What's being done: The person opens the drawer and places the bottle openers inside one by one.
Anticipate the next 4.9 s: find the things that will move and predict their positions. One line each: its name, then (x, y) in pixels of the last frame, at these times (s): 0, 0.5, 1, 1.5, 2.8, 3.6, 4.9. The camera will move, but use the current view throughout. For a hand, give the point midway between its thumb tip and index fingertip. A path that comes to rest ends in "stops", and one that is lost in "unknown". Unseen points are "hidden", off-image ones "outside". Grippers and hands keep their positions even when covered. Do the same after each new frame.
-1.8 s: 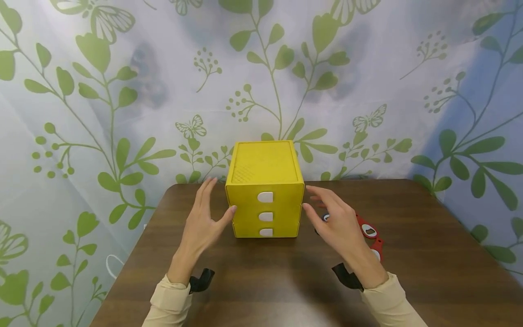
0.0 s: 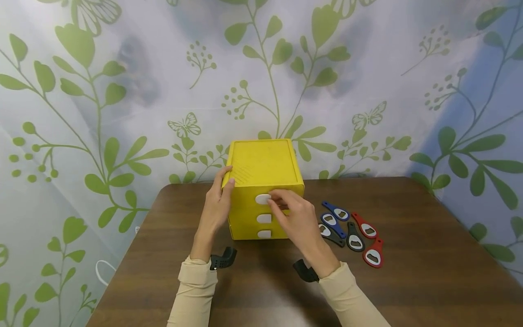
yellow top drawer with white handle: (263, 197) (263, 197) (264, 200) (264, 204) (265, 218) (266, 227) (269, 229)
right hand: (272, 200) (272, 201) (272, 206) (273, 212) (278, 241) (280, 256) (334, 204)

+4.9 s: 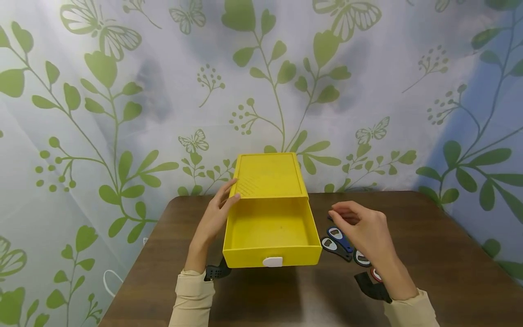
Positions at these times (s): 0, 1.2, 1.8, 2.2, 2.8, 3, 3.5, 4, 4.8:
blue bottle opener: (339, 238) (337, 237) (338, 238) (337, 238) (337, 237) (337, 236) (340, 226) (340, 215) (338, 204)
right hand: (337, 214) (343, 237) (345, 238) (345, 239) (344, 238) (345, 237) (347, 228) (348, 216) (344, 206)

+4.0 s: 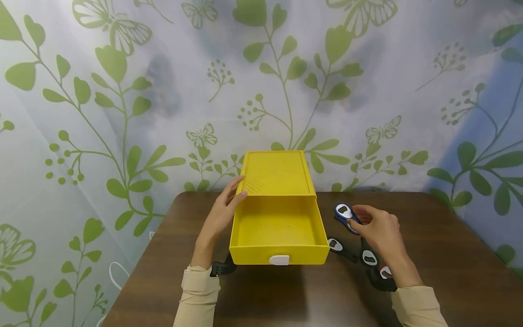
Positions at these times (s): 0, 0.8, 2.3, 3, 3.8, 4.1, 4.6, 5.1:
blue bottle opener: (347, 215) (345, 204) (299, 210) (296, 213) (294, 230) stops
right hand: (355, 216) (353, 206) (307, 212) (304, 214) (315, 207) (327, 201) (343, 195) (352, 193)

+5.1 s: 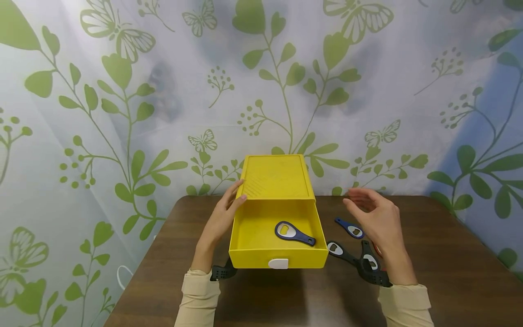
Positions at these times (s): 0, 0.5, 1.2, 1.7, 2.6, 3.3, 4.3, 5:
right hand: (351, 197) (360, 195) (365, 197) (366, 202) (361, 211) (358, 220) (359, 229) (357, 232)

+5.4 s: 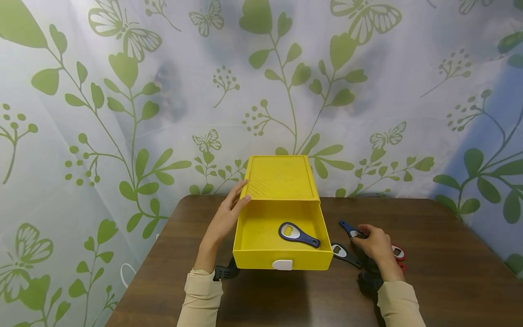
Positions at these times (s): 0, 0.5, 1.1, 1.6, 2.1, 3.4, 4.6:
blue bottle opener: (354, 233) (354, 230) (355, 219) (357, 211) (359, 203) (356, 193) (327, 200)
right hand: (361, 234) (361, 232) (363, 222) (365, 213) (367, 205) (364, 198) (337, 205)

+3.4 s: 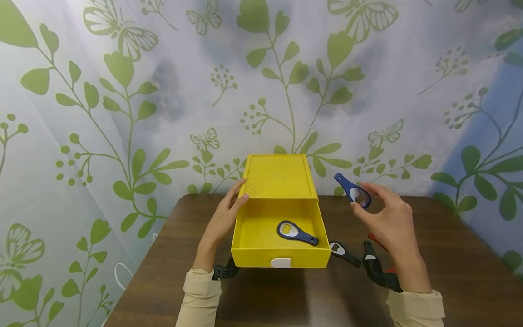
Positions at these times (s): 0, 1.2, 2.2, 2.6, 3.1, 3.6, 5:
blue bottle opener: (354, 192) (325, 198) (300, 211) (299, 213) (299, 233) stops
right hand: (362, 196) (335, 203) (309, 215) (306, 217) (307, 218) (309, 215) (301, 266)

